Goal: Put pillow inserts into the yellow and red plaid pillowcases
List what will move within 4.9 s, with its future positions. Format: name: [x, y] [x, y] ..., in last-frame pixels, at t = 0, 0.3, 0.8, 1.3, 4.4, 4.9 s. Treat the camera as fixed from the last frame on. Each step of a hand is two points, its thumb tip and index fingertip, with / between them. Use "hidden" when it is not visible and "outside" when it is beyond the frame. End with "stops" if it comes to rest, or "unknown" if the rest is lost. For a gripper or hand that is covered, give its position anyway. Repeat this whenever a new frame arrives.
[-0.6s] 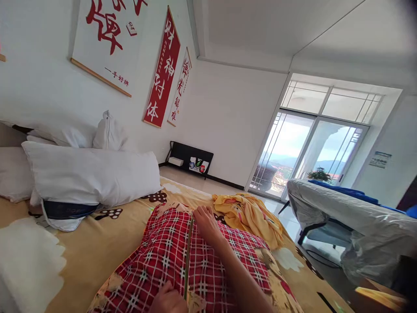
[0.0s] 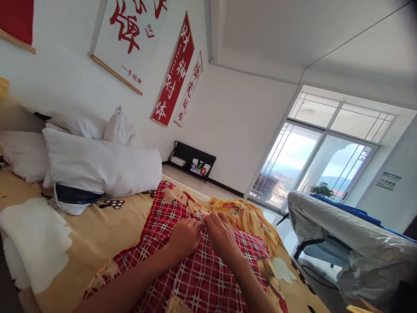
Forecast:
red plaid pillow with dog print: [192, 265] [193, 255] [196, 255] stops
left hand: [196, 231]/[197, 232] [193, 248]/[195, 254] [200, 277]/[200, 289] [204, 288]/[204, 300] unknown
right hand: [208, 222]/[204, 226] [206, 232]/[202, 238] [206, 227]/[202, 232] [222, 240]/[216, 247] [224, 242]/[219, 244] [222, 244]/[216, 236]

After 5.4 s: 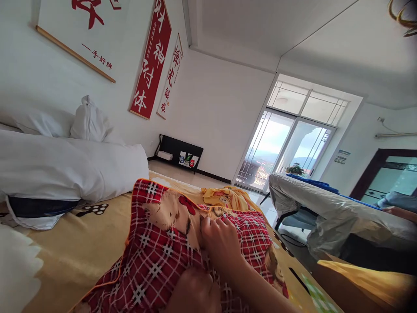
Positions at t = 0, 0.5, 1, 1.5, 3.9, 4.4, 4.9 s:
red plaid pillow with dog print: [189, 252] [196, 261] [188, 261] [191, 254] [206, 237] [197, 253] [206, 251]
left hand: [219, 299]/[221, 295] [173, 206]/[167, 210] [124, 219]/[117, 230] unknown
right hand: [213, 228]/[208, 233] [236, 202]/[237, 201] unknown

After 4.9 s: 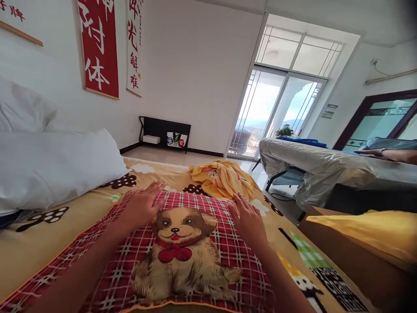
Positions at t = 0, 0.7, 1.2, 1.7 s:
red plaid pillow with dog print: [173, 250] [167, 258] stops
right hand: [229, 210]/[232, 200] [264, 298]/[254, 272] unknown

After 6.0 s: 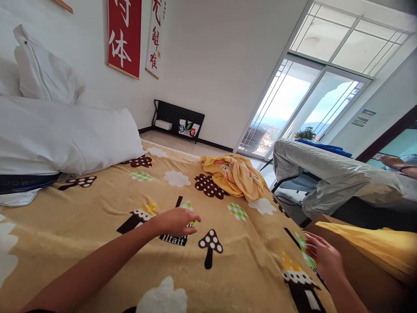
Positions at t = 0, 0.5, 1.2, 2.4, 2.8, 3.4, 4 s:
yellow pillowcase with carrot print: hidden [235, 183] [205, 178] hidden [162, 182] [178, 179] [201, 206]
crumpled bundle of yellow pillowcases: [235, 176] [235, 176] [233, 166] [223, 172] [239, 175] [300, 206] [300, 206]
left hand: [197, 230]/[200, 224] [202, 237]/[205, 224] [188, 194]/[193, 198] unknown
right hand: [282, 220]/[280, 221] [227, 187]/[230, 186] [193, 190]/[186, 195] [199, 197]/[199, 190] [244, 192]/[244, 193] [193, 209]/[191, 189] [300, 176]/[286, 170]

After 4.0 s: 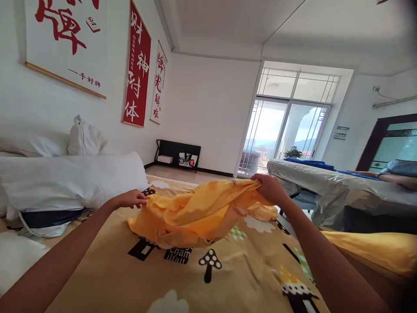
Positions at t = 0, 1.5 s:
left hand: [152, 196]/[147, 199] [184, 167]/[183, 163]
right hand: [257, 187]/[250, 184] [271, 164]/[272, 163]

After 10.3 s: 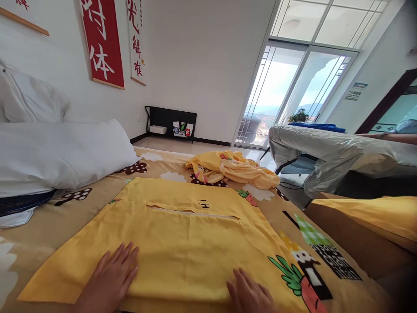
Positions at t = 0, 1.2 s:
left hand: [135, 266]/[143, 249] [180, 295]/[192, 271]
right hand: [224, 282]/[224, 266] [212, 257]/[214, 239]

